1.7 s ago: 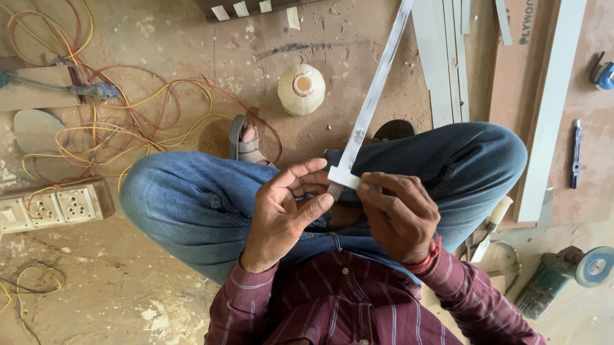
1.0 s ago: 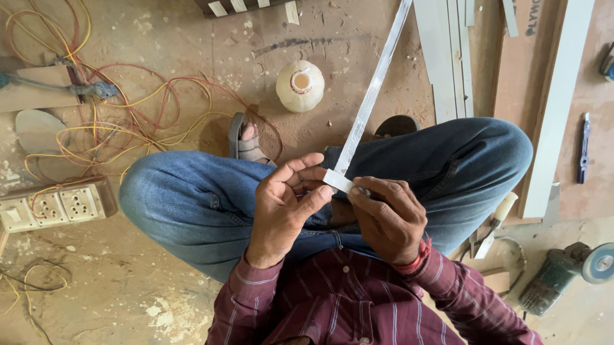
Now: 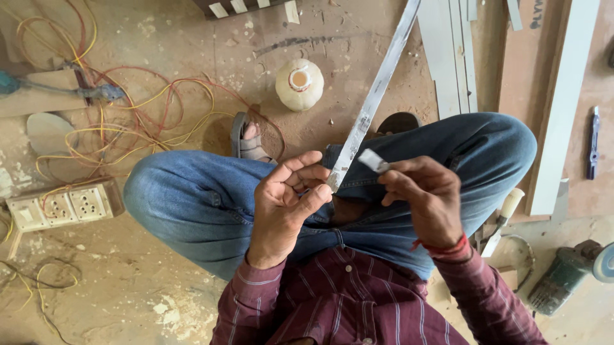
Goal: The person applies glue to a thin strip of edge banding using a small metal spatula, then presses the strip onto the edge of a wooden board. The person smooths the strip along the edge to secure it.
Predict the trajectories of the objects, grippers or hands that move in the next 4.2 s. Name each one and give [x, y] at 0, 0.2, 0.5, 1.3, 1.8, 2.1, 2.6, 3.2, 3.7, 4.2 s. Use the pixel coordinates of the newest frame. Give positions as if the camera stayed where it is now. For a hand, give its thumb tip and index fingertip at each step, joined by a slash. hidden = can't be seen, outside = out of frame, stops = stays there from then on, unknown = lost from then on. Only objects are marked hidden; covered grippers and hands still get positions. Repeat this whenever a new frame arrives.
long thin edge banding strip: [377, 92] [372, 94] [374, 93] [374, 94] [377, 93] [371, 93] [371, 94] [370, 97] [373, 99] [367, 100]
small metal spatula: [377, 163] [388, 155] [362, 165] [372, 164] [355, 170] [364, 157] [363, 140] [363, 142] [348, 174] [367, 118]
left hand: [327, 191]/[321, 156] [327, 191]/[319, 157] [327, 192]/[320, 156] [328, 192]/[320, 156] [329, 193]/[320, 153] [328, 194]/[309, 147] [331, 198]/[304, 141] [329, 200]/[306, 144] stops
right hand: [395, 173]/[393, 171] [406, 171]/[407, 167] [373, 178]/[377, 174] [377, 179]/[379, 178] [365, 183]/[370, 185] [373, 174]/[376, 173] [371, 161]/[372, 161] [370, 158]/[380, 153] [358, 190]/[369, 187] [378, 133]/[382, 134]

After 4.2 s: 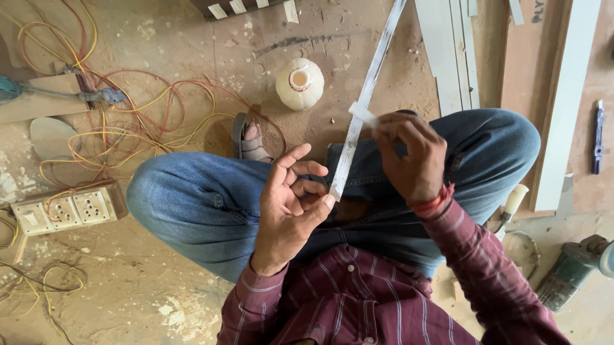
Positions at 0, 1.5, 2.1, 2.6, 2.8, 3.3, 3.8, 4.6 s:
small metal spatula: [366, 116] [409, 79] [403, 80] [399, 80] [399, 76] [379, 85] [345, 107] [320, 120]
plastic glue bottle with orange label: [300, 84] [300, 84] [300, 84] [300, 84] [300, 84] [310, 83] [255, 49] [234, 45]
left hand: [331, 201]/[308, 147] [337, 195]/[327, 160] [319, 190]/[316, 158] [309, 164]/[283, 130] [316, 129]/[261, 89] [317, 93]/[286, 58] [263, 68]/[290, 54] [248, 73]/[285, 68]
right hand: [378, 131]/[382, 131] [412, 100]/[416, 94] [406, 101]/[411, 100] [403, 101]/[407, 97] [404, 98]/[407, 95] [392, 103]/[391, 104] [361, 118]/[360, 119] [341, 127]/[337, 128]

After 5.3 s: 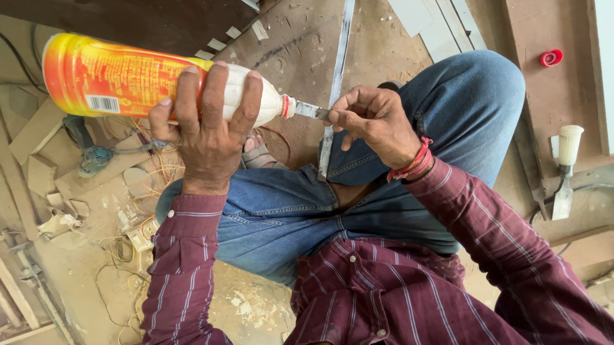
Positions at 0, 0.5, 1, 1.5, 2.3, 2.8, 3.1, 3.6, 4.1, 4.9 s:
small metal spatula: [314, 111] [313, 113] [313, 113] [315, 117] [310, 93] [307, 92] [312, 100] [305, 86] [323, 92] [287, 77]
plastic glue bottle with orange label: [163, 86] [163, 92] [183, 98] [222, 118] [256, 119] [256, 117] [255, 115] [262, 115] [262, 108] [272, 98]
left hand: [231, 97]/[250, 81] [231, 98]/[248, 83] [234, 108]/[246, 83] [261, 126]/[248, 85] [307, 114]/[264, 80] [309, 116]/[264, 78] [305, 111]/[260, 78] [309, 113]/[266, 80] [306, 104]/[263, 76] [306, 108]/[256, 83]
right hand: [335, 113]/[333, 115] [335, 114]/[333, 116] [337, 115]/[334, 115] [339, 119]/[338, 118] [340, 95]/[338, 84] [335, 92]/[333, 86] [337, 103]/[340, 95] [326, 90]/[331, 83] [349, 93]/[344, 92] [310, 76]/[303, 72]

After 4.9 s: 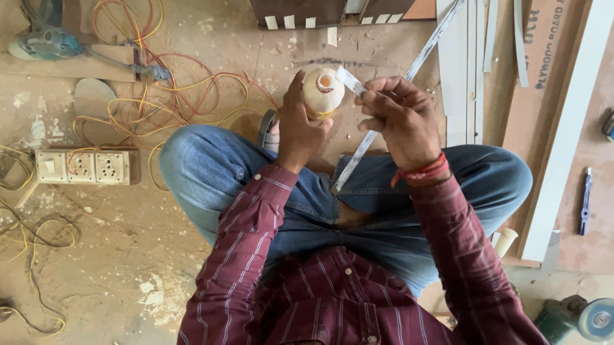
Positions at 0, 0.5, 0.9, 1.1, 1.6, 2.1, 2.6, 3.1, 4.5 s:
long thin edge banding strip: [408, 80] [408, 80] [408, 80] [408, 80] [408, 80] [408, 80] [390, 110] [411, 128] [400, 134]
small metal spatula: [353, 83] [355, 97] [350, 94] [351, 90] [346, 87] [389, 104] [412, 122] [385, 188] [381, 202]
left hand: [328, 117]/[302, 70] [331, 113]/[309, 69] [333, 113]/[311, 70] [332, 113]/[311, 70] [337, 113]/[311, 70] [331, 139]/[308, 114] [348, 150]/[353, 163] [372, 152]/[384, 149] [381, 158]/[395, 145]
right hand: [374, 94]/[370, 88] [372, 105]/[372, 98] [372, 102]/[369, 95] [371, 97]/[368, 90] [365, 98]/[362, 87] [407, 119]/[405, 112] [422, 139]/[423, 131] [399, 198]/[402, 194] [387, 217]/[392, 216]

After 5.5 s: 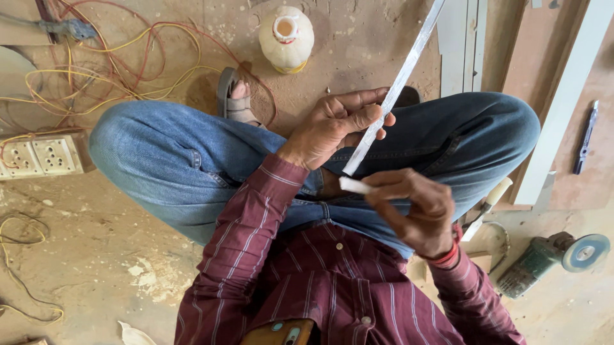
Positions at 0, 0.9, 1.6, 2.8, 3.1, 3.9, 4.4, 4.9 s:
long thin edge banding strip: [397, 87] [388, 86] [389, 84] [389, 103] [375, 105] [366, 105] [350, 106] [344, 102]
small metal spatula: [359, 187] [361, 157] [369, 155] [385, 128] [388, 116] [358, 137] [383, 98] [374, 123]
left hand: [375, 111]/[390, 93] [372, 112]/[387, 94] [373, 112]/[387, 93] [342, 157]/[359, 140] [331, 162]/[349, 145] [318, 171]/[336, 154] [323, 168]/[341, 153] [325, 166]/[343, 154]
right hand: [373, 195]/[377, 197] [368, 172]/[375, 170] [383, 168]/[385, 167] [393, 144]/[402, 142] [392, 132]/[402, 132] [363, 150]/[370, 151] [385, 115]/[392, 112] [377, 137]/[386, 135]

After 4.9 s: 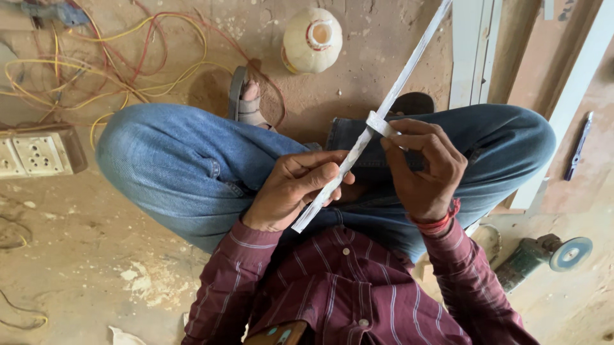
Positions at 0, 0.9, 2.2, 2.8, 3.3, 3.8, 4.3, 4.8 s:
long thin edge banding strip: [380, 115] [372, 121] [385, 121] [387, 120] [387, 121] [386, 121] [390, 126] [383, 125]
small metal spatula: [382, 127] [386, 122] [383, 140] [377, 169] [366, 184] [374, 162] [365, 179] [394, 159]
left hand: [331, 168]/[347, 155] [321, 175]/[339, 160] [337, 174]/[356, 157] [337, 170]/[356, 155] [340, 173]/[357, 157] stops
right hand: [384, 140]/[395, 139] [387, 131]/[398, 133] [384, 152]/[396, 152] [382, 176]/[393, 178] [369, 193]/[381, 196] [389, 177]/[392, 172] [381, 186]/[379, 184] [409, 178]/[410, 171]

